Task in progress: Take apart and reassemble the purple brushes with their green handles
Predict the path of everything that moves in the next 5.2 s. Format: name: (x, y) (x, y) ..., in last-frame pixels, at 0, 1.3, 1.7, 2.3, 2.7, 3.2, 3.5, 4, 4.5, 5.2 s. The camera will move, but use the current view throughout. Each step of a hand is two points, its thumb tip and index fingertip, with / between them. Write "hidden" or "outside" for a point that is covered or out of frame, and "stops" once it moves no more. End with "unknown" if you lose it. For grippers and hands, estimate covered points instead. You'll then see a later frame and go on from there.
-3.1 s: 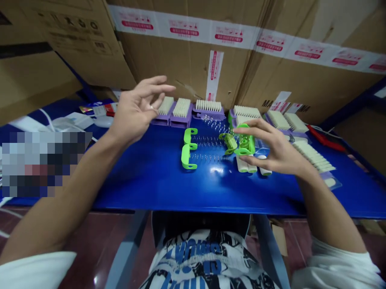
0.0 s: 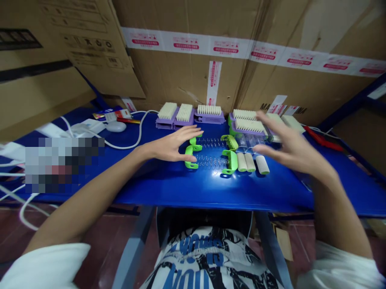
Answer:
purple brush with white bristles: (294, 155) (199, 122) (178, 104) (187, 113) (192, 116) (185, 100) (189, 105) (189, 102) (185, 104) (191, 110)
clear plastic cap: (314, 175) (236, 120) (300, 138) (276, 144) (269, 145) stops
white lint roller with green ends: (312, 174) (235, 120) (212, 103) (218, 115) (225, 119) (203, 102) (195, 114) (188, 119) (240, 101) (269, 163)
left hand: (197, 162)/(205, 133) (195, 142)/(190, 94) (171, 110)/(165, 94) (181, 120)/(176, 104) (181, 118)/(184, 108) (185, 109)/(180, 97) (191, 123)/(190, 106) (186, 125)/(190, 104) (193, 122)/(179, 106) (193, 125)/(181, 110)
right hand: (253, 155)/(255, 118) (221, 136)/(231, 95) (283, 144)/(285, 129) (267, 154)/(266, 140) (267, 138)/(266, 114) (205, 107)/(197, 98) (202, 114)/(189, 108) (197, 120)/(184, 113) (232, 111)/(232, 90) (255, 175)/(246, 156)

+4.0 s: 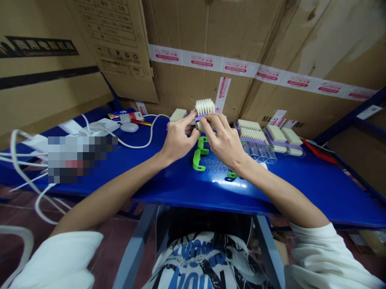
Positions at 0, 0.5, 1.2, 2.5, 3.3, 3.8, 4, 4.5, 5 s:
purple brush with white bristles: (204, 111) (200, 112) (202, 117) (203, 119) (214, 102) (216, 123) (213, 123) (214, 126) (218, 128)
white lint roller with green ends: (201, 125) (248, 113) (271, 170) (268, 166) stops
left hand: (198, 130)/(203, 112) (204, 127)/(193, 113) (203, 131)/(194, 117) (202, 131)/(195, 117) (196, 109)/(204, 121) (185, 131)/(178, 114) (187, 131)/(179, 115) (188, 132)/(180, 115) (204, 129)/(203, 100)
right hand: (210, 126)/(197, 119) (242, 121)/(241, 104) (257, 180)/(249, 162) (254, 174)/(250, 162) (205, 126)/(212, 76) (219, 130)/(214, 114) (218, 132)/(213, 117) (212, 135)/(209, 121) (209, 133)/(206, 123)

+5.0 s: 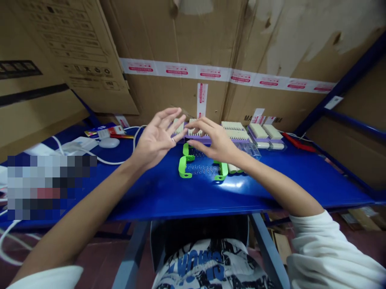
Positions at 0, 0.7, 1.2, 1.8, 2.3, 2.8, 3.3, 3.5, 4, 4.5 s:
purple brush with white bristles: (233, 126) (233, 126) (231, 125) (230, 125) (231, 126) (233, 118) (179, 131) (191, 138) (200, 145) (261, 121)
green handle with spring: hidden hidden hidden hidden hidden (224, 119) (209, 126) (201, 130) (174, 142) (176, 167)
left hand: (183, 137)/(179, 109) (183, 162)/(190, 117) (184, 150)/(184, 115) (180, 147)/(187, 127) (171, 135)/(162, 121) (169, 137)/(163, 122) (191, 147)/(179, 112) (191, 155)/(182, 123) (192, 160)/(193, 128) (190, 184)/(193, 151)
right hand: (188, 141)/(185, 130) (182, 154)/(183, 151) (212, 121)/(211, 120) (230, 128)/(225, 123) (230, 129)/(226, 124) (231, 118)/(228, 107) (182, 142)/(163, 122) (200, 154)/(183, 125) (205, 161)/(190, 130) (254, 136)/(266, 101)

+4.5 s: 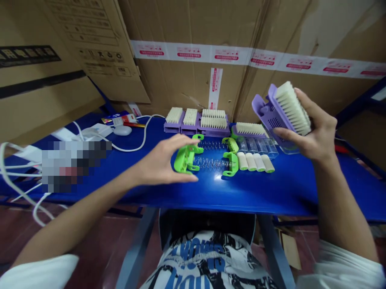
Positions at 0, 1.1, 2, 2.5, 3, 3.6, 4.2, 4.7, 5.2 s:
purple brush with white bristles: (283, 112) (242, 144) (193, 116) (200, 123) (194, 99) (195, 113) (193, 111) (193, 106) (195, 108)
green handle with spring: (183, 159) (188, 176) (188, 179) stops
clear plastic cap: (289, 144) hidden (282, 141) (269, 144) stops
white lint roller with green ends: hidden hidden (218, 118) (228, 124) (213, 102) (205, 122) hidden hidden (201, 121)
left hand: (196, 178)/(200, 143) (213, 195)/(206, 129) (193, 125)/(181, 109) (198, 130)/(192, 117) (191, 114)/(182, 98) (200, 129)/(195, 116) (191, 126)/(189, 119) (192, 126)/(190, 115) (195, 131)/(193, 117)
right hand: (271, 131)/(292, 87) (239, 163)/(236, 120) (273, 151)/(261, 133) (256, 137)/(253, 113) (206, 107)/(198, 94) (201, 123)/(192, 118) (197, 128)/(189, 121) (199, 125)/(189, 116) (199, 126)/(190, 117)

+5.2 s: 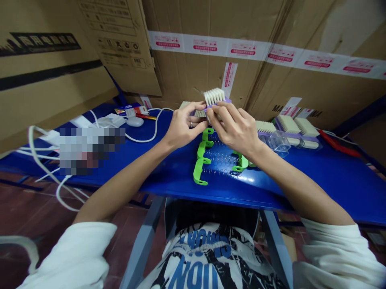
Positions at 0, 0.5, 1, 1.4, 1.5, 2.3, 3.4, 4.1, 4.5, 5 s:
purple brush with white bristles: (215, 100) (215, 101) (214, 101) (214, 99) (214, 100) (209, 98) (209, 93) (215, 101) (219, 103) (219, 104)
white lint roller with green ends: (216, 115) (216, 116) (216, 117) (216, 117) (217, 117) (215, 115) (228, 105) (275, 158) (277, 155) (279, 158)
left hand: (209, 124)/(208, 111) (210, 122)/(209, 111) (211, 123)/(210, 111) (213, 122)/(211, 111) (213, 122)/(211, 110) (209, 118)/(204, 111) (215, 120)/(202, 108) (214, 123)/(203, 112) (219, 125)/(206, 113) (219, 125)/(206, 114)
right hand: (214, 119)/(205, 111) (217, 118)/(206, 110) (219, 115)/(207, 108) (217, 117)/(207, 110) (218, 115)/(208, 109) (218, 117)/(202, 108) (218, 101)/(218, 87) (283, 165)/(281, 157) (280, 159)/(277, 153) (278, 158)/(280, 158)

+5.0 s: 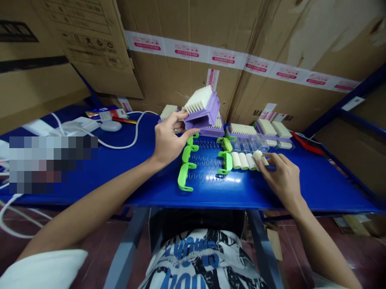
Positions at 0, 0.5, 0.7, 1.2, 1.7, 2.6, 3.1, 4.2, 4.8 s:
purple brush with white bristles: (201, 108) (207, 105) (207, 107) (240, 48) (243, 110) (235, 119) (237, 122) stops
purple brush with white bristles: (242, 131) (242, 131) (242, 131) (242, 131) (242, 131) (242, 131) (242, 131) (239, 101) (194, 126)
green handle with spring: hidden hidden hidden hidden hidden hidden hidden (219, 103) (197, 99)
left hand: (202, 129)/(189, 118) (190, 115)/(191, 114) (176, 104)/(191, 111) (171, 105)/(172, 107) (173, 119)/(166, 111) (172, 125)/(164, 111) (172, 125)/(163, 110) (194, 129)/(189, 99) (195, 136)/(186, 106)
right hand: (259, 159)/(261, 158) (256, 149)/(262, 143) (230, 144)/(247, 97) (228, 102)/(233, 66) (242, 120)/(244, 105) (237, 123)/(233, 116) (236, 119)/(238, 113) (232, 108)/(229, 89) (193, 134)/(173, 106)

